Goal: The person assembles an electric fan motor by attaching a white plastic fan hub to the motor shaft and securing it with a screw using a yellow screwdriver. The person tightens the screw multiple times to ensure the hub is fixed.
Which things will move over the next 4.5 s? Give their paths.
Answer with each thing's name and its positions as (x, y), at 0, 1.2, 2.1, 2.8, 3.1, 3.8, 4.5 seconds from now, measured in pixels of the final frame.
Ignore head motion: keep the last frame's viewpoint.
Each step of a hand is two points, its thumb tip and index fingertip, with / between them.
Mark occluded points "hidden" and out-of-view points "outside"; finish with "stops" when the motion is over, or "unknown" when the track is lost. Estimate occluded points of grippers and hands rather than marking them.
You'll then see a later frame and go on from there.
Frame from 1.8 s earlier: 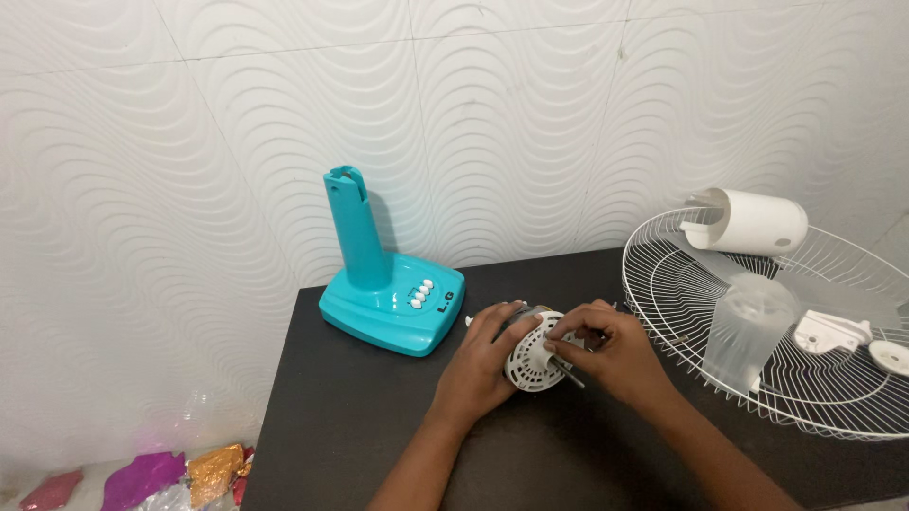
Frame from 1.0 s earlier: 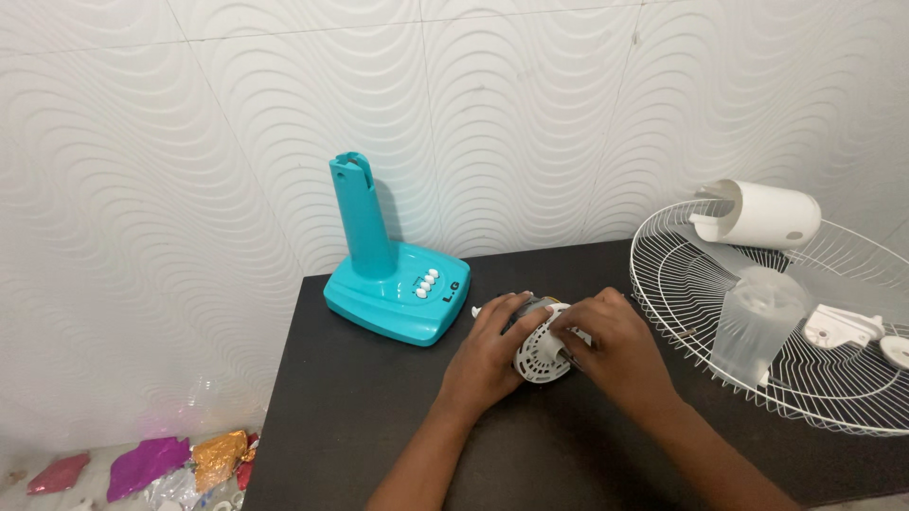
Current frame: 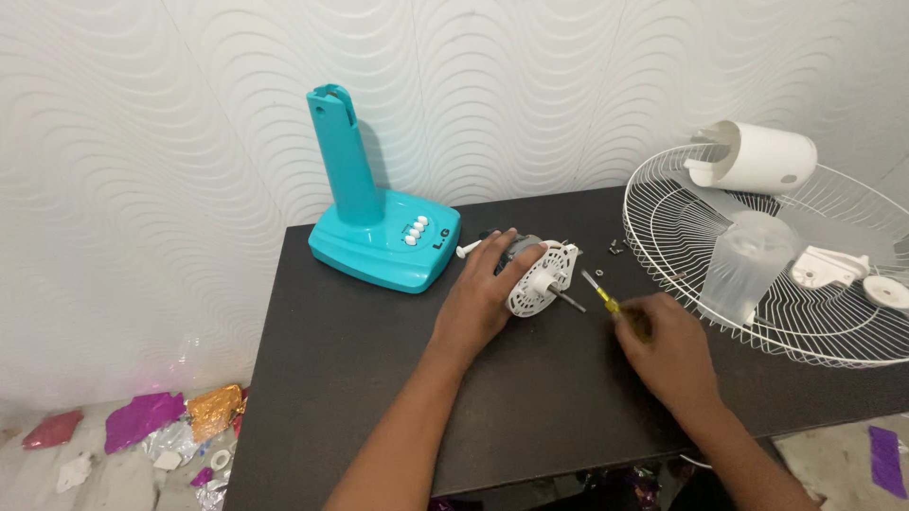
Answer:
yellow screwdriver: (611, 304) (585, 295) (590, 290) (586, 284) stops
right hand: (619, 316)/(627, 308) (596, 307)/(592, 290) (593, 302)/(607, 283) (589, 300)/(609, 295) (585, 303)/(608, 290) (592, 299)/(602, 280) (584, 291)/(606, 285)

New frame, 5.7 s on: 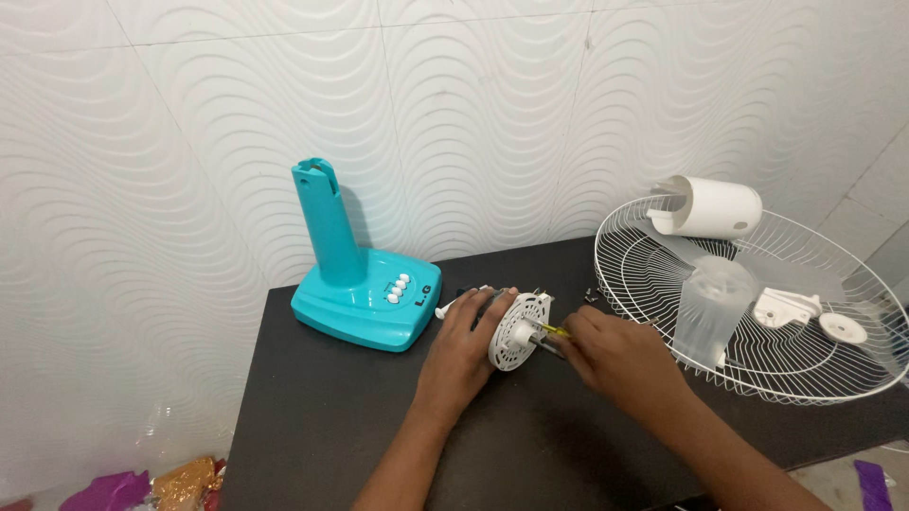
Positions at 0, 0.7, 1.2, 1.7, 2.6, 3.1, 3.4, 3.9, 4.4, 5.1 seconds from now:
left hand: (503, 350)/(511, 289) (508, 351)/(512, 291) (508, 353)/(509, 290) (507, 355)/(511, 292) (510, 356)/(515, 292) (483, 354)/(498, 284) (505, 335)/(502, 289) stops
right hand: (559, 341)/(579, 337) (555, 335)/(575, 332) (559, 345)/(571, 333) (556, 344)/(568, 330) (559, 330)/(578, 340) (574, 350)/(567, 330) (560, 352)/(561, 326) (566, 345)/(575, 332) (566, 340)/(583, 335) (575, 344)/(585, 334)

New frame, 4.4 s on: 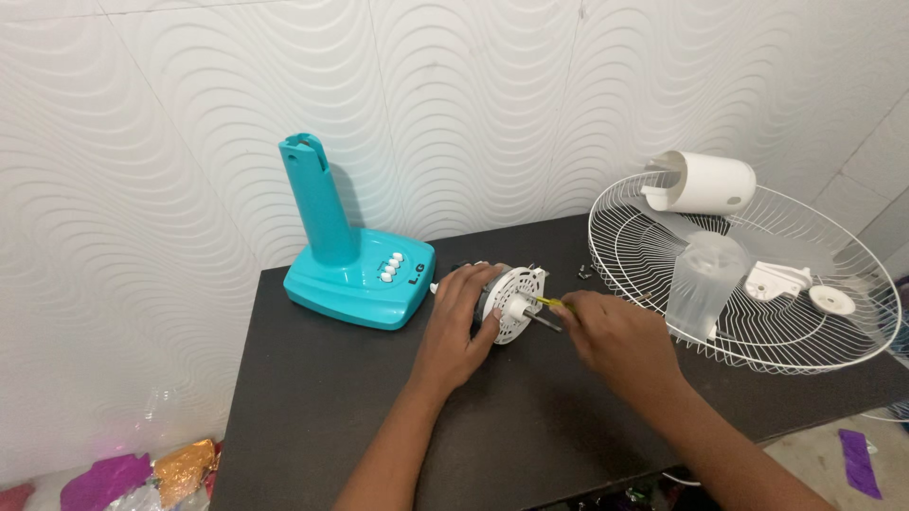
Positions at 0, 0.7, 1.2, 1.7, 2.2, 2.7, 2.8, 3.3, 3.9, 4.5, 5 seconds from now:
yellow screwdriver: (552, 302) (559, 303) (563, 305) (562, 311) (555, 319) (557, 315) (557, 313) (556, 307) (591, 315) (585, 352) (585, 352)
left hand: (498, 311)/(497, 268) (498, 308)/(494, 265) (499, 310)/(495, 265) (497, 309)/(494, 264) (497, 308)/(495, 263) (498, 308)/(496, 263) (500, 309)/(498, 265) (500, 310)/(495, 267) (496, 308)/(486, 265) (487, 301)/(481, 268) (471, 287)/(470, 266)
right hand: (557, 313)/(573, 309) (565, 317)/(576, 307) (570, 322)/(574, 303) (568, 314)/(577, 297) (561, 303)/(575, 296) (566, 310)/(579, 302) (561, 308)/(583, 314) (557, 317)/(565, 302) (597, 322)/(599, 321) (599, 310)/(602, 298) (602, 264)/(589, 257)

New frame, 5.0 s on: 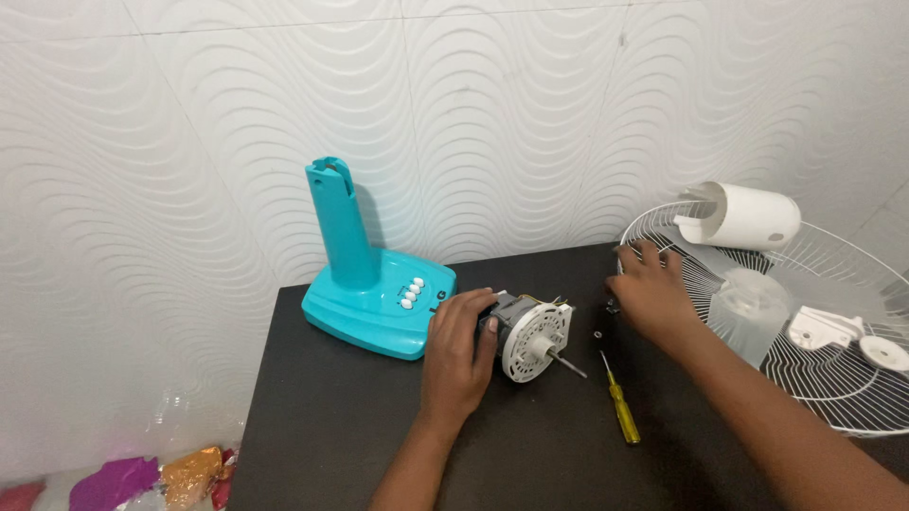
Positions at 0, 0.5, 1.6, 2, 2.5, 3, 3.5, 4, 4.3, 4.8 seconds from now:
fan motor with white plastic hub: (528, 336) (527, 340) (529, 339) (531, 340) (529, 339) (529, 343) (524, 341) (522, 325) (519, 322) (512, 320)
left hand: (492, 320)/(492, 297) (495, 318)/(492, 294) (493, 314)/(490, 293) (492, 315)/(489, 292) (495, 316)/(490, 291) (538, 414)/(523, 304) (526, 398)/(518, 305) (524, 375)/(500, 297) (520, 370)/(501, 303) (531, 373)/(494, 290)
right hand: (626, 295)/(612, 286) (610, 307)/(610, 297) (628, 320)/(608, 300) (629, 308)/(622, 291) (616, 324)/(615, 317) (588, 336)/(585, 321) (569, 356)/(561, 345) (574, 347)/(556, 329) (573, 351)/(556, 330) (564, 355)/(550, 325)

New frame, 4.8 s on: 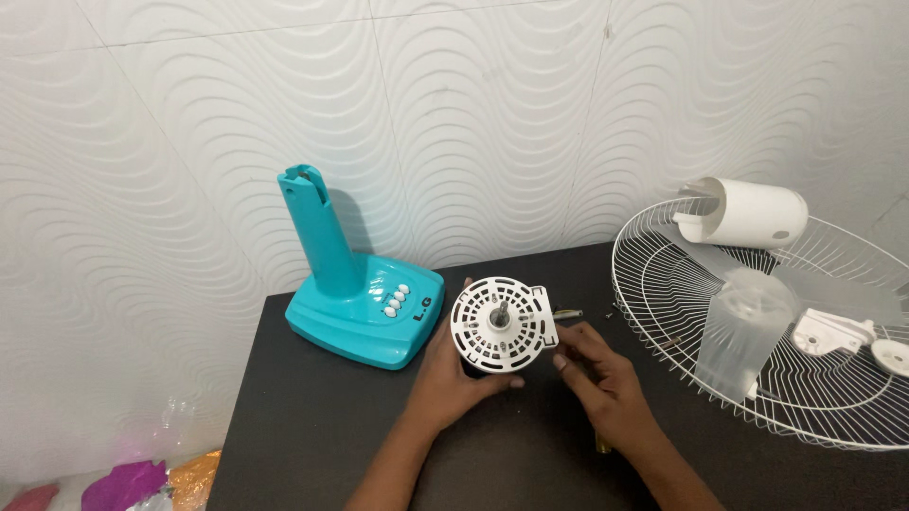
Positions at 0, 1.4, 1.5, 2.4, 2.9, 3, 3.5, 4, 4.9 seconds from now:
fan motor with white plastic hub: (500, 326) (508, 356) stops
left hand: (520, 382)/(481, 295) (509, 368)/(482, 290) (510, 368)/(480, 289) (506, 366)/(477, 289) (507, 363)/(480, 290) (508, 364)/(479, 290) (509, 367)/(482, 291) (508, 362)/(482, 291) (500, 360)/(483, 291)
right hand: (556, 362)/(541, 331) (538, 372)/(540, 354) (539, 373)/(540, 355) (546, 368)/(548, 353) (539, 373)/(541, 358) stops

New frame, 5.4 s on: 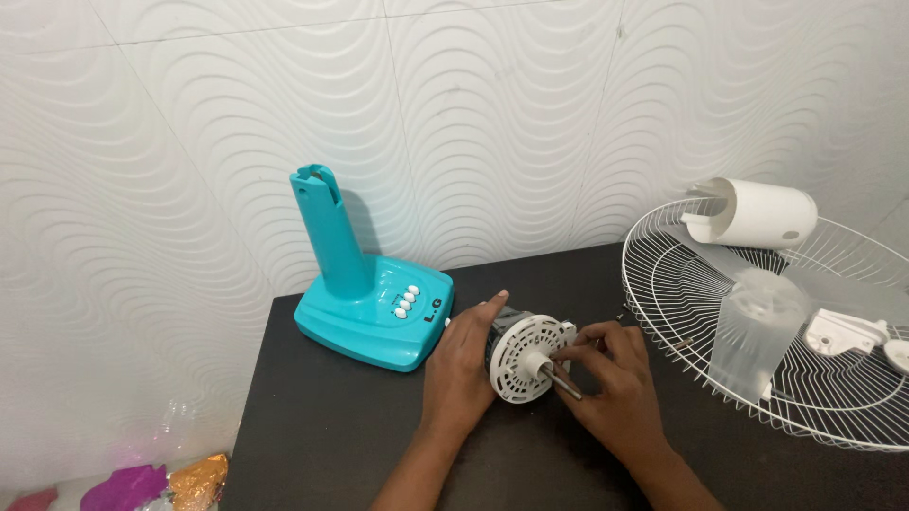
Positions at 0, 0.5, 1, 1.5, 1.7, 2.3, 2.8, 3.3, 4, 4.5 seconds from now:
left hand: (512, 360)/(501, 291) (514, 359)/(499, 292) (510, 358)/(500, 296) (512, 358)/(500, 296) (509, 361)/(502, 297) (506, 358)/(503, 297) (511, 355)/(497, 305) (516, 359)/(502, 310) stops

